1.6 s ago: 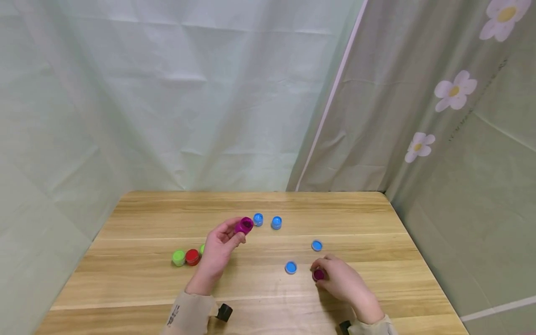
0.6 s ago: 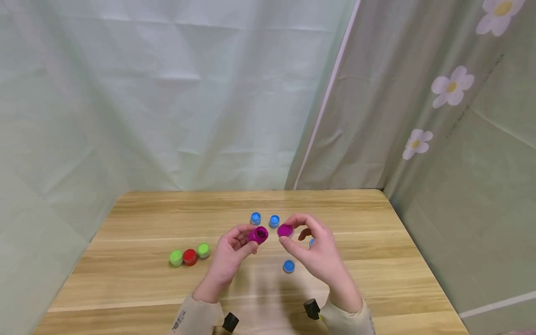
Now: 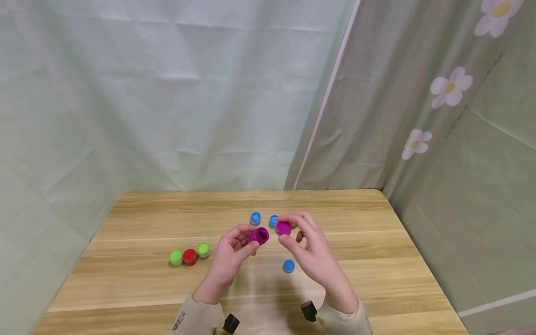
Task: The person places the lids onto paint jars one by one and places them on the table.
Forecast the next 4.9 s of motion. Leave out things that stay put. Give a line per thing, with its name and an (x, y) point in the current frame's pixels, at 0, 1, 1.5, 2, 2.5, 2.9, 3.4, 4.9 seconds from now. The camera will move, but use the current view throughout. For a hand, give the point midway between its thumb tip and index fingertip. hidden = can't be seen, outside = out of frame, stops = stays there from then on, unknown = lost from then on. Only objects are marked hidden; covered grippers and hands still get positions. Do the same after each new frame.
purple jar lid: (283, 228) (272, 238) (271, 240) stops
right hand: (268, 229) (261, 239) (259, 242) (259, 241) (260, 241) (259, 241) (259, 241) (258, 245)

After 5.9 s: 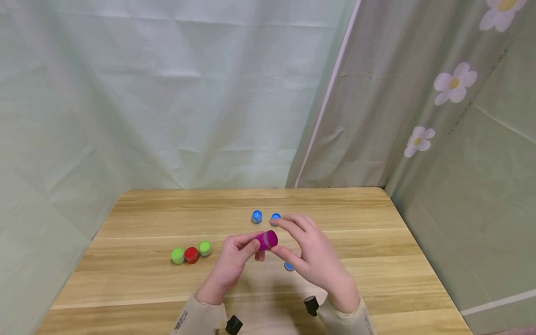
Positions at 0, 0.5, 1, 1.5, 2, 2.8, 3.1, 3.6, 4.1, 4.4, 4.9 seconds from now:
purple jar lid: (271, 239) (271, 241) (273, 240) (270, 239) (270, 240) (274, 236) (269, 238) (279, 247) (271, 239) stops

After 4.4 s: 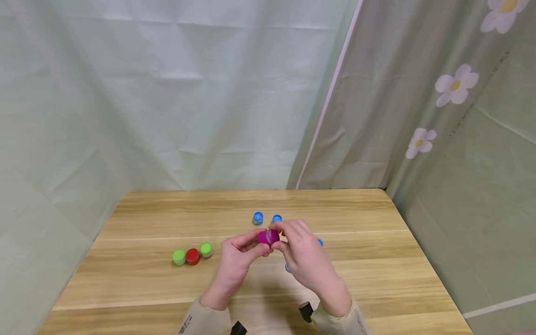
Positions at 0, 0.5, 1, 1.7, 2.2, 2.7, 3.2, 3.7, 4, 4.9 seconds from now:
purple paint jar: (264, 237) (265, 238) (245, 231) (217, 232) (219, 244) (218, 248) stops
purple jar lid: (272, 236) (274, 237) (249, 227) (217, 229) (219, 241) (218, 245) stops
left hand: (258, 239) (259, 239) (240, 229) (212, 232) (212, 244) (211, 249) (214, 242) (246, 220) (246, 218) (251, 219)
right hand: (260, 237) (261, 236) (277, 225) (293, 228) (303, 233) (304, 235) (303, 240) (303, 247) (305, 250) (302, 254)

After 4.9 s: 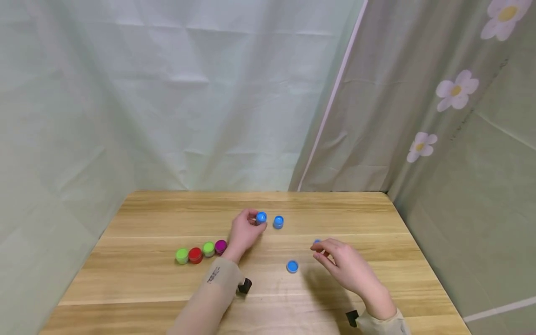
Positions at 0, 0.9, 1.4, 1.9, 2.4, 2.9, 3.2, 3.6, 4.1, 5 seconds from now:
blue paint jar: (261, 219) (253, 230) (255, 230) (256, 232) (257, 233) (262, 236) (269, 240) (271, 241) stops
blue jar lid: (292, 266) (292, 266) (292, 267) (293, 270) (295, 256) (299, 235) (296, 231) (287, 239) (281, 242) (280, 245)
left hand: (254, 220) (246, 231) (246, 228) (247, 229) (249, 231) (253, 237) (259, 241) (261, 243) (263, 244) (265, 247)
right hand: (303, 254) (285, 266) (278, 271) (280, 272) (281, 257) (286, 235) (281, 232) (273, 239) (270, 243) (270, 246)

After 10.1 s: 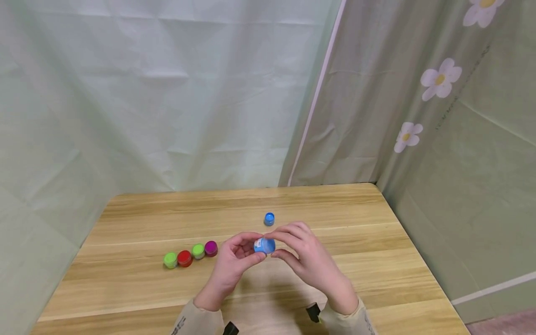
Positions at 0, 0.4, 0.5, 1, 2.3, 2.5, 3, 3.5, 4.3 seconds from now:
blue paint jar: (260, 246) (262, 247) (262, 246) (262, 247) (231, 227) (226, 226) (227, 237) (225, 244) (226, 245)
blue jar lid: (270, 246) (271, 245) (271, 245) (271, 244) (228, 227) (221, 225) (225, 235) (224, 241) (225, 242)
left hand: (255, 247) (255, 248) (255, 248) (255, 248) (224, 229) (218, 229) (219, 236) (219, 245) (228, 232)
right hand: (259, 247) (260, 248) (260, 247) (259, 248) (287, 227) (290, 227) (293, 230) stops

